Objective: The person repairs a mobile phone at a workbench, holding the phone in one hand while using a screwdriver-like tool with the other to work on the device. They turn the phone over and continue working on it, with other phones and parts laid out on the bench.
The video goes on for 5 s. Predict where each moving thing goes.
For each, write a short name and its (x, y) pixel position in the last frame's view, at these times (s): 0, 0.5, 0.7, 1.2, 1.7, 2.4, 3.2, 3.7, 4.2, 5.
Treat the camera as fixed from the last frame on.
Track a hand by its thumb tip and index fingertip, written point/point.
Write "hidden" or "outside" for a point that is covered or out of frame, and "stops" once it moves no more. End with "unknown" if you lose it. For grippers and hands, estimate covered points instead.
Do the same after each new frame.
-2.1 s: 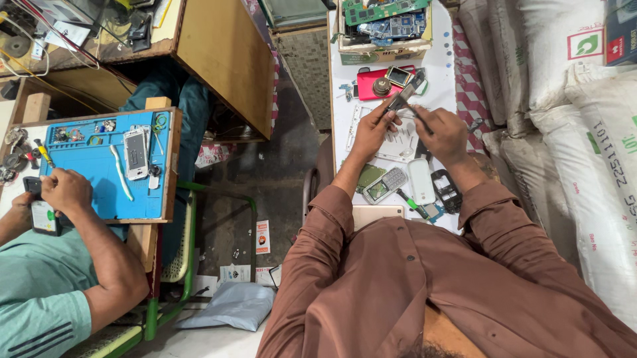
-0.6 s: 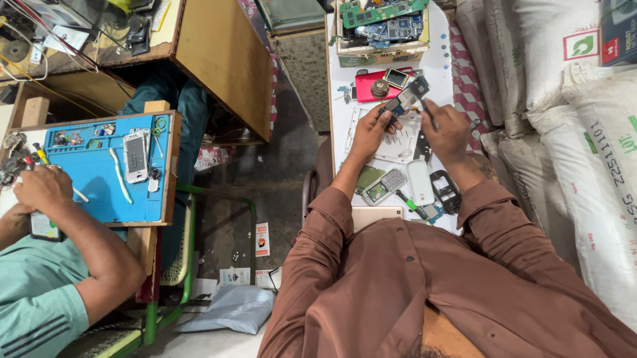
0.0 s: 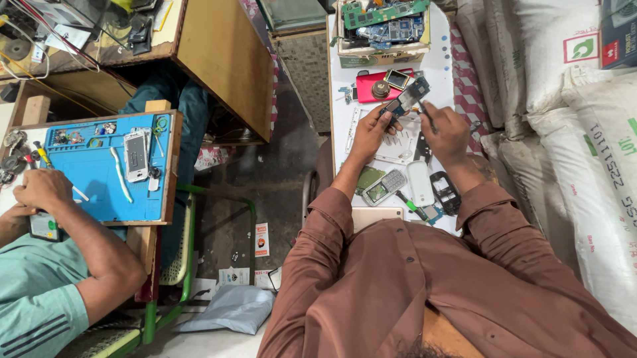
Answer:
blue phone circuit board: (407, 97) (406, 99) (405, 99) (405, 100) (399, 102) (397, 100) (381, 92) (374, 94) stops
dark toothbrush: (429, 118) (415, 127) (420, 125) (411, 127) (404, 129) (409, 121) (407, 117) (408, 125) stops
left hand: (389, 113)/(398, 106) (389, 112)/(397, 105) (388, 112)/(396, 104) (379, 109)/(397, 109) (378, 108)/(396, 105) (380, 108)/(391, 99) (377, 107)/(383, 98) (376, 104)/(382, 92) (376, 105)/(381, 100) (378, 107)/(383, 101)
right hand: (418, 118)/(420, 106) (412, 127)/(411, 114) (414, 124)/(415, 111) (408, 130)/(407, 116) (404, 134)/(402, 123) (410, 127)/(409, 114) (411, 126)/(410, 113) (409, 130)/(408, 118) stops

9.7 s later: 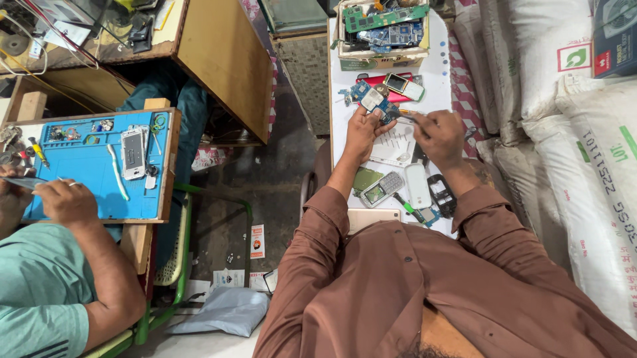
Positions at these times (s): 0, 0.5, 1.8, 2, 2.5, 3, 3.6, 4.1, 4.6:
blue phone circuit board: (373, 100) (376, 102) (383, 130) (389, 123) (400, 116) (396, 113) (386, 101) (416, 184) (441, 161)
dark toothbrush: (417, 123) (410, 125) (410, 131) (419, 122) (433, 124) (436, 111) (478, 149) (441, 169) (470, 142)
left hand: (378, 110)/(382, 106) (379, 113)/(384, 106) (372, 121)/(383, 127) (380, 124)/(389, 132) (392, 123)/(397, 129) (391, 122)/(394, 129) (386, 111)/(391, 109) (408, 188)/(403, 197) (395, 206)/(384, 216)
right hand: (415, 127)/(414, 117) (412, 128)/(410, 118) (412, 134)/(416, 131) (420, 128)/(421, 116) (427, 122)/(425, 113) (432, 117)/(436, 104) (467, 161)/(452, 158) (424, 188)/(417, 185) (449, 155)/(445, 154)

